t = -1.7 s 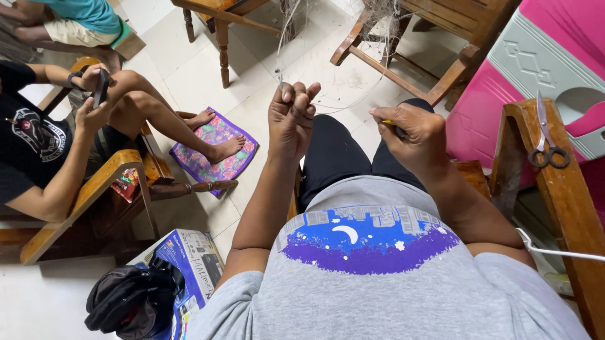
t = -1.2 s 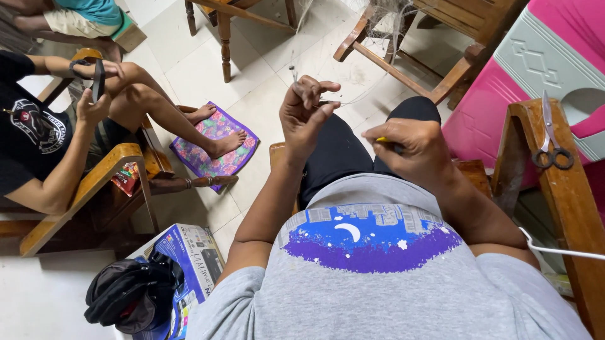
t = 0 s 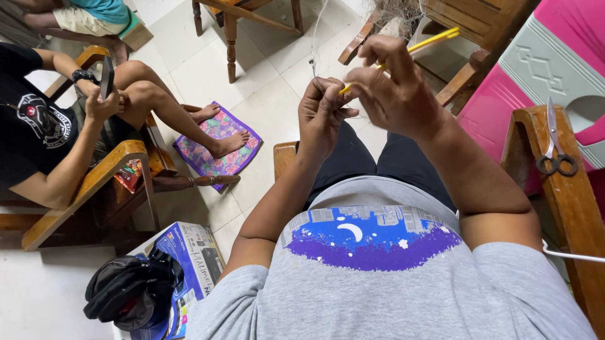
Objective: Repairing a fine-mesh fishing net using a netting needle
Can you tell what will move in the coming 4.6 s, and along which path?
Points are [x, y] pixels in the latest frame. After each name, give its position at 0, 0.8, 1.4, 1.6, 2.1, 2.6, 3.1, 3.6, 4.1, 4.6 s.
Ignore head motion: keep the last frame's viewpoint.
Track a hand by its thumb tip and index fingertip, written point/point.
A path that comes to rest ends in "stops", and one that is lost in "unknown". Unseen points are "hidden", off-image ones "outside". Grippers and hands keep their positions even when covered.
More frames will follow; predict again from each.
yellow netting needle: [401, 57] [349, 172] [500, 132] [436, 170] [391, 98] [381, 101] [368, 127] [450, 183] [412, 103] [426, 112]
fine-mesh fishing net with weighted line: [397, 17] [398, 20] [399, 18] [402, 17] [399, 18] [402, 19] [403, 19] [387, 35] [399, 32] [412, 22]
left hand: [335, 89]/[337, 92] [337, 85]/[340, 88] [331, 89]/[335, 91] [361, 101]/[358, 102] [350, 95]/[350, 99] [349, 96]/[353, 99] [356, 103]/[358, 105] [334, 94]/[331, 97] [360, 103]/[369, 109] [387, 96]/[386, 71]
right hand: [352, 84]/[352, 76] [330, 202]/[318, 204] [542, 157]/[535, 161] [448, 204]/[422, 193] [394, 90]/[379, 80] [370, 95]/[367, 94] [360, 143]/[357, 141] [496, 200]/[468, 190] [388, 104]/[385, 88] [390, 94]/[392, 96]

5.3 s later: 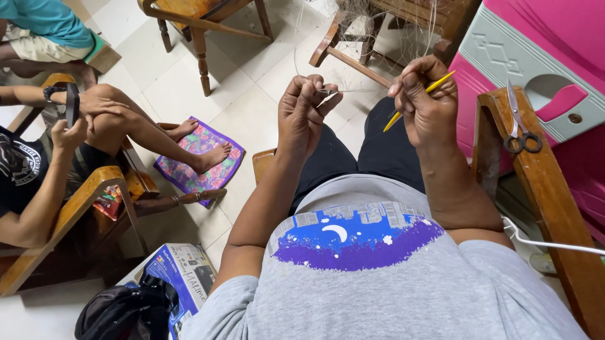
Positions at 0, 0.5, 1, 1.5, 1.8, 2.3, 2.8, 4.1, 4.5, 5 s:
yellow netting needle: [419, 99] [423, 96] [424, 93] [428, 87] [432, 86] [429, 86] [414, 94] [388, 102] [386, 101] [382, 101]
fine-mesh fishing net with weighted line: [378, 26] [370, 26] [367, 28] [369, 33] [370, 34] [370, 31] [367, 26] stops
left hand: [310, 85]/[312, 89] [297, 85]/[300, 88] [290, 83]/[300, 90] [303, 89]/[306, 77] [305, 91]/[312, 77] [310, 97]/[312, 99] [297, 104]/[300, 104] [324, 111]/[325, 112] [325, 98]/[335, 76] [318, 100]/[322, 105]
right hand: [405, 74]/[407, 76] [412, 67]/[414, 69] [415, 62]/[416, 65] [417, 57]/[420, 61] [421, 56]/[425, 59] [418, 55]/[421, 59] [398, 65]/[400, 69] [364, 78]/[364, 79] [358, 83]/[357, 83] [346, 86]/[347, 86]

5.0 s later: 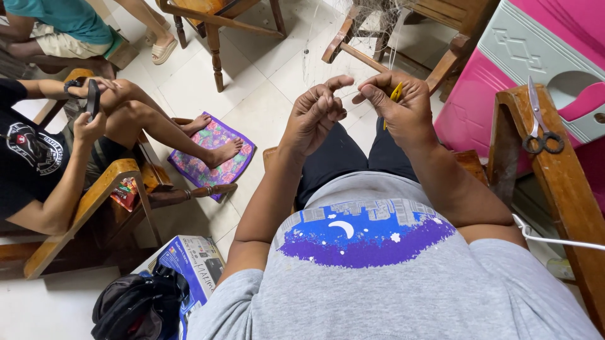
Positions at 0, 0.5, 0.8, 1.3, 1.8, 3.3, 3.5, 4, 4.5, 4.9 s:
yellow netting needle: [393, 100] [390, 98] [389, 99] [385, 136] [360, 147] [342, 154] [347, 132] [353, 123] [354, 107] [391, 103]
fine-mesh fishing net with weighted line: [378, 21] [374, 21] [374, 20] [362, 12] [355, 14] [354, 34] [353, 30] [346, 35] [333, 48] [346, 33]
left hand: [328, 99]/[332, 104] [339, 92]/[346, 90] [329, 94]/[335, 96] [320, 92]/[325, 91] [341, 106]/[334, 100] [327, 117]/[315, 110] [322, 108]/[312, 104] [327, 105]/[313, 102] [316, 98]/[310, 94] [314, 102]/[307, 103]
right hand: [357, 84]/[358, 85] [352, 90]/[353, 91] [353, 92]/[354, 92] [366, 128]/[368, 93] [340, 148]/[325, 132] [342, 154]/[317, 136] [348, 139]/[331, 128] [338, 106]/[335, 87] [348, 83]/[345, 80] [413, 107]/[416, 113]

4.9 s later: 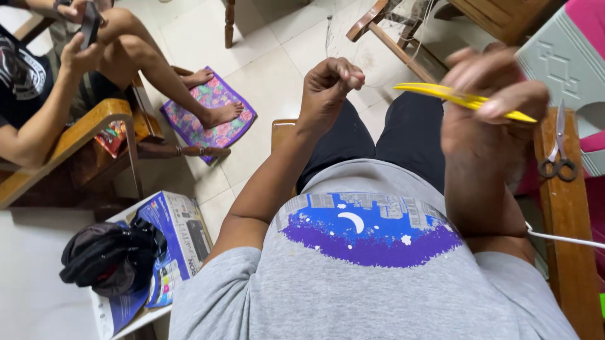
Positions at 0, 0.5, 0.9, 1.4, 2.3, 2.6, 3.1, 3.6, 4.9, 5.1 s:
yellow netting needle: [463, 99] [379, 58] [379, 83] [403, 159] [375, 121] [385, 82] [382, 87] [356, 130] [398, 128] [411, 130]
fine-mesh fishing net with weighted line: [412, 9] outside [417, 6] [389, 26] [406, 8] [409, 7] [415, 4] stops
left hand: [355, 80]/[346, 79] [355, 89]/[345, 89] [362, 95]/[359, 96] [348, 89]/[336, 89] [355, 92]/[340, 82] [357, 88]/[345, 83] [363, 85]/[351, 80] [367, 82]/[349, 78] [351, 74]/[332, 83] [355, 80]/[336, 87]
right hand: [491, 109]/[488, 116] [373, 66]/[376, 53] [376, 90]/[384, 74] [397, 176]/[392, 180] [368, 123]/[357, 110] [373, 84]/[373, 72] [369, 82]/[373, 79] [329, 170]/[341, 178] [378, 109]/[373, 108] [372, 114]/[367, 115]

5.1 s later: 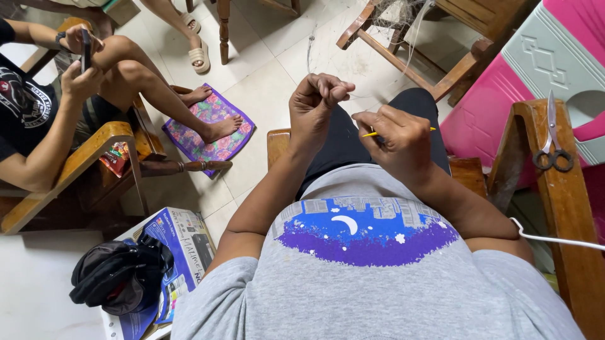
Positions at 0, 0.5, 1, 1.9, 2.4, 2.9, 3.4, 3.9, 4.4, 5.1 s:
yellow netting needle: [399, 132] [406, 114] [387, 130] [433, 25] [401, 58] [356, 134] [457, 121] [407, 130] [372, 157] [370, 148]
fine-mesh fishing net with weighted line: [397, 13] [397, 13] [403, 11] [411, 4] [414, 10] [415, 12] [411, 13] [410, 11] [405, 13] [405, 13]
left hand: [342, 88]/[325, 96] [329, 85]/[313, 92] [356, 98]/[338, 102] [348, 71]/[341, 74] [357, 77]/[349, 74] [361, 73]/[352, 75] [350, 80]/[342, 79] [349, 83]/[341, 81] [345, 83]/[337, 83] [364, 93]/[345, 90]
right hand: [360, 119]/[356, 121] [385, 98]/[380, 97] [356, 118]/[353, 121] [386, 26]/[386, 49] [389, 65]/[383, 65] [335, 172]/[333, 174] [467, 107]/[467, 107] [404, 130]/[397, 123] [366, 159]/[350, 145] [371, 150]/[358, 138]

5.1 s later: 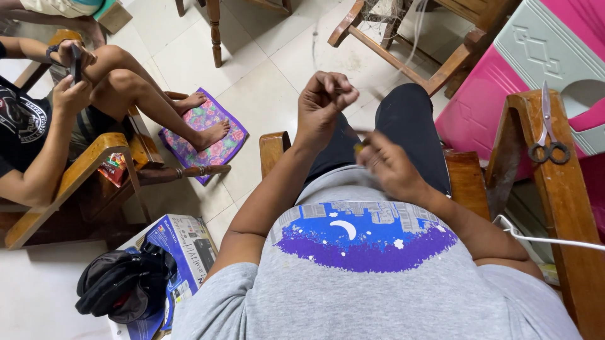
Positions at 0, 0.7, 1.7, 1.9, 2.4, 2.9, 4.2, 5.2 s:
yellow netting needle: [361, 149] [373, 163] [382, 110] [375, 98] [383, 105] [442, 83] [364, 91] [372, 182]
fine-mesh fishing net with weighted line: [388, 9] [385, 8] [389, 4] [391, 2] [390, 2] [385, 3] outside [390, 1]
left hand: [352, 93]/[332, 91] [329, 81]/[336, 79] [347, 86]/[328, 87] [352, 90]/[333, 88] [352, 81]/[334, 81] [331, 79]/[313, 78] [358, 97]/[343, 97] [340, 98]/[327, 88]
right hand: [362, 151]/[348, 139] [353, 154]/[338, 139] [382, 109]/[379, 83] [366, 95]/[381, 56] [367, 73]/[364, 71] [460, 87]/[460, 80] [340, 86]/[334, 91] [360, 180]/[336, 166]

